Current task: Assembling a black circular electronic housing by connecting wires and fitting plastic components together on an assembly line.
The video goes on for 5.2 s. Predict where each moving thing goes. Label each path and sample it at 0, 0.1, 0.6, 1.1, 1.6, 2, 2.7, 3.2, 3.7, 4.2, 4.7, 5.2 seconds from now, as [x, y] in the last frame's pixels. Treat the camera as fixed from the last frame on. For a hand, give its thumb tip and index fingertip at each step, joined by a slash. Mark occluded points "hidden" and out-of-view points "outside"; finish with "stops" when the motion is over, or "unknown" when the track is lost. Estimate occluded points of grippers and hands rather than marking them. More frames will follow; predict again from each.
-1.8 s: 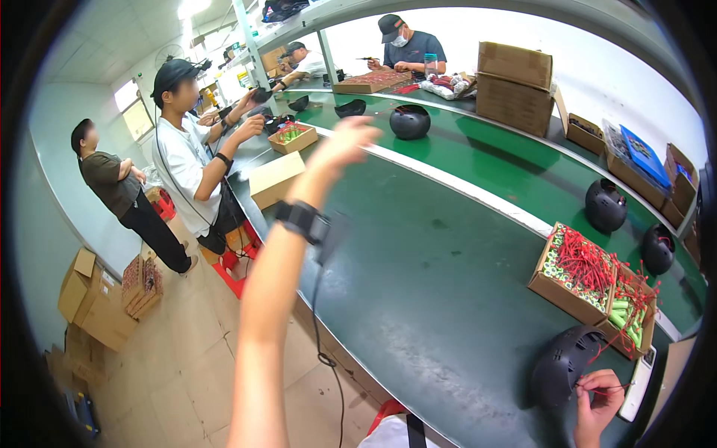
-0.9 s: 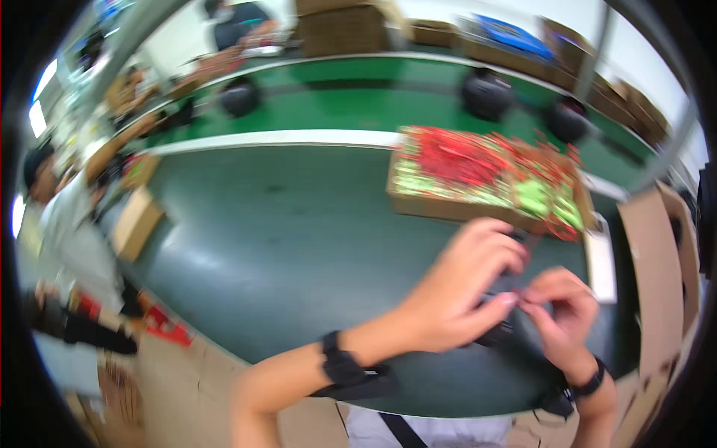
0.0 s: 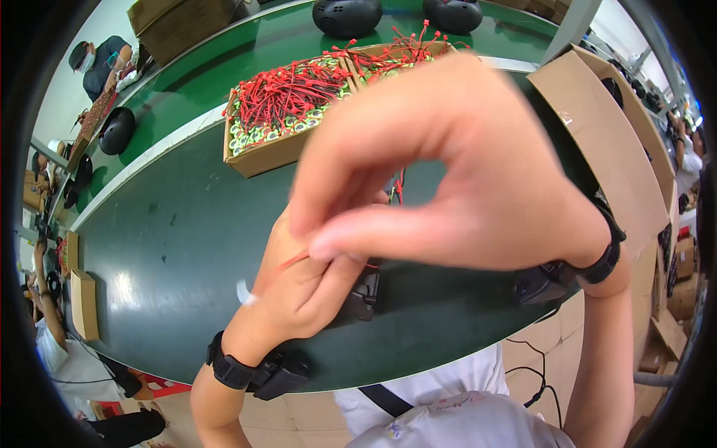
black housing half with wires: [360, 286] [362, 255] [366, 242] [367, 262] [363, 246] [362, 243] [371, 218] [360, 220] [353, 239] [360, 256] [381, 266] [383, 276]
black housing cover half: hidden hidden hidden hidden hidden hidden [644, 169] [644, 167] [639, 125] [420, 259] [443, 267] [446, 280]
left hand: [364, 258]/[379, 209] [351, 240]/[378, 201] [354, 249]/[383, 211] [343, 247]/[377, 217] [342, 253]/[385, 219] [335, 257]/[377, 209] [328, 238]/[347, 195] [323, 234]/[344, 191] [329, 241]/[359, 192] [347, 254]/[387, 206] [356, 270]/[401, 233] [362, 283]/[407, 245]
right hand: [345, 232]/[328, 223] [374, 162]/[367, 121] [423, 195]/[424, 192] [414, 252]/[400, 233] [408, 239]/[363, 169] [395, 216]/[362, 169] [653, 122]/[654, 113] [650, 160]/[649, 155] [664, 140]/[646, 121] [436, 320]/[471, 238] [441, 340]/[433, 184] [447, 355]/[428, 187]

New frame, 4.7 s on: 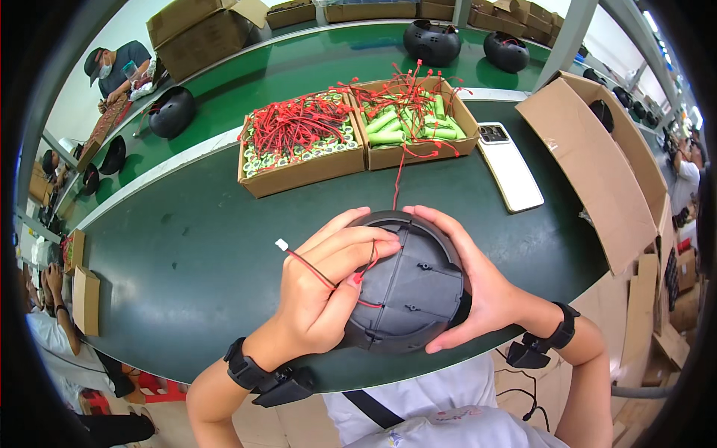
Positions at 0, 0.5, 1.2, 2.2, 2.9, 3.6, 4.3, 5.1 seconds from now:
black housing half with wires: [373, 280] [374, 290] [380, 306] [401, 239] [324, 211] [329, 62] [376, 48] [376, 48]
black housing cover half: [428, 282] [432, 294] [438, 304] [452, 276] [388, 180] [351, 60] [401, 42] [401, 42]
left hand: [350, 282]/[390, 251] [355, 292]/[396, 261] [363, 319]/[400, 287] [427, 338]/[364, 167] [354, 296]/[220, 136] [311, 238]/[293, 248] [319, 203]/[302, 228] [183, 345]/[178, 343]
right hand: [427, 349]/[420, 209] [433, 364]/[416, 212] [441, 257]/[392, 201] [470, 209]/[417, 203] [390, 306]/[315, 100] [327, 66]/[340, 43] [241, 58]/[249, 36] [138, 146]/[126, 143]

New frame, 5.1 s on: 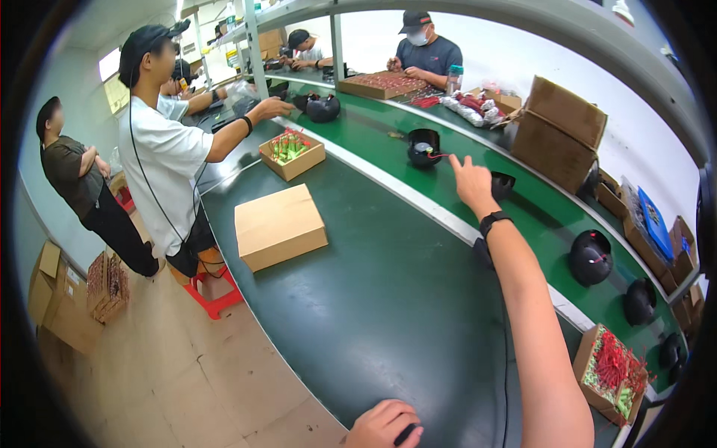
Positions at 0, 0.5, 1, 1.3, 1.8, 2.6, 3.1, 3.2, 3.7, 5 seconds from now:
black housing half with wires: [423, 147] [431, 148] [489, 247] outside hidden outside outside outside outside outside
black housing cover half: [501, 185] [501, 185] [536, 284] [583, 435] hidden hidden hidden hidden hidden hidden
left hand: [421, 429]/[418, 425] [427, 426]/[420, 422] [422, 416]/[422, 404] [474, 414]/[526, 421] outside/[578, 434] outside outside outside outside outside
right hand: [464, 174]/[455, 155] [441, 159]/[442, 163] [516, 261]/[520, 251] outside unknown

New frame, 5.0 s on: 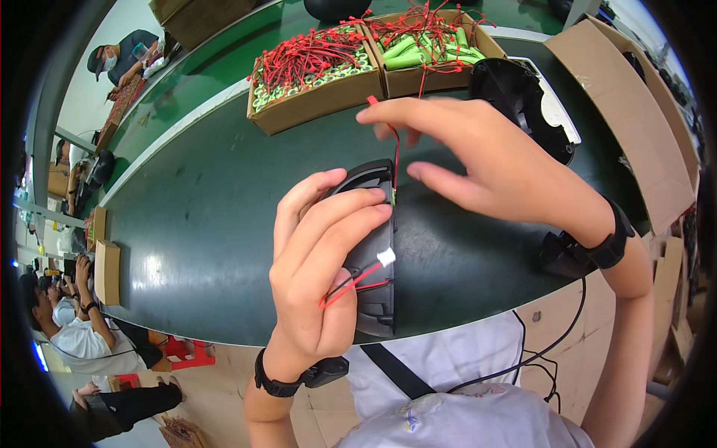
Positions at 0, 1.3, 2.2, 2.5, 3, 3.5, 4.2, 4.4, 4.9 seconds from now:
black housing half with wires: [365, 246] [371, 257] [366, 256] [383, 253] [392, 255] [405, 265] [405, 263] [409, 265] [424, 263]
black housing cover half: [521, 103] [521, 103] [521, 103] [513, 117] [500, 188] [476, 248] [507, 254] [483, 250] [490, 257]
left hand: [358, 272]/[379, 210] [354, 288]/[378, 220] [352, 292]/[375, 231] [362, 285]/[388, 224] [370, 276]/[400, 219] [401, 287]/[417, 225] [406, 287]/[416, 224] [390, 282]/[423, 226] [416, 286]/[436, 229]
right hand: [424, 158]/[389, 130] [413, 212]/[374, 174] [568, 95]/[575, 34] [566, 133]/[559, 107] [556, 138]/[542, 112] [431, 83]/[432, 138] [451, 112]/[504, 160] [417, 128]/[455, 164] [449, 71]/[465, 121]

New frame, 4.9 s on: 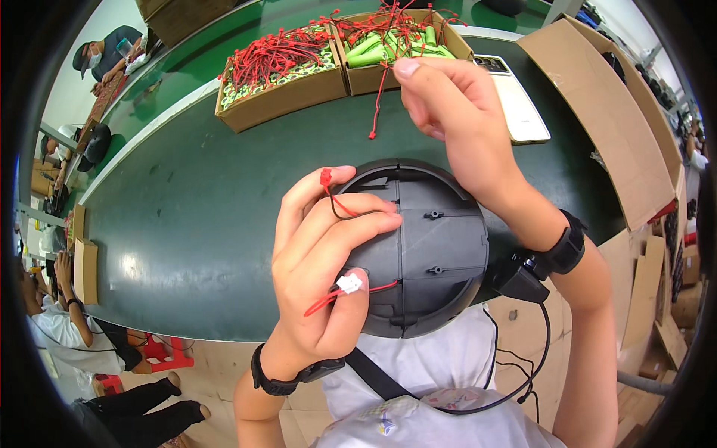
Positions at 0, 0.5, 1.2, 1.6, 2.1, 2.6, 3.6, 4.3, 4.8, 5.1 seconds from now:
black housing half with wires: [372, 252] [377, 251] [373, 242] [364, 242] [352, 248] [292, 230] [312, 12] outside stops
black housing cover half: [444, 249] [452, 248] [450, 233] [450, 234] [432, 245] [368, 214] [342, 8] outside stops
black housing half with wires: hidden hidden hidden hidden hidden [89, 149] [89, 149] [89, 149] [89, 149] [103, 136]
left hand: [365, 275]/[387, 219] [367, 273]/[390, 221] [408, 309]/[386, 210] [436, 348]/[287, 210] [409, 333]/[283, 181] [284, 319]/[148, 192] [274, 288]/[255, 256] [232, 287]/[219, 270] [194, 307]/[180, 286] [186, 322]/[186, 292]
right hand: [399, 65]/[416, 114] [452, 337]/[431, 152] [460, 345]/[427, 136] [496, 186]/[416, 147] [458, 331]/[384, 157] [346, 300]/[174, 190] [290, 16]/outside [84, 128]/[87, 114] [110, 142]/[108, 135] [120, 143]/[122, 133]

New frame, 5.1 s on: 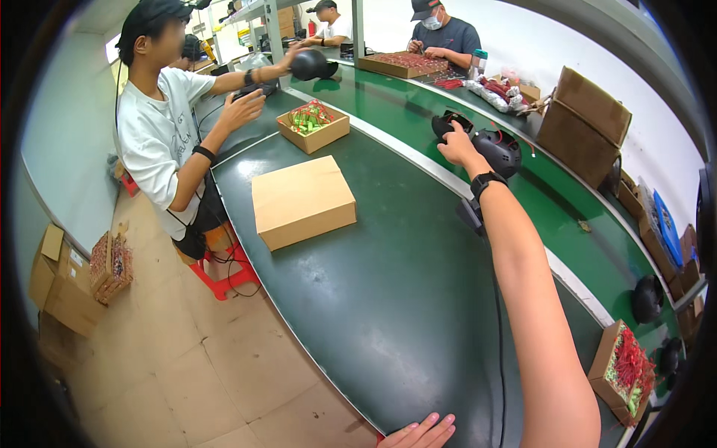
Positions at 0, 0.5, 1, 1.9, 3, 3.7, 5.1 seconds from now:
black housing half with wires: [450, 125] [470, 141] outside hidden outside hidden hidden
left hand: outside/[447, 426] outside/[449, 422] outside/[515, 433] outside outside outside unknown
right hand: [442, 147]/[447, 139] [479, 161]/[496, 138] outside outside unknown

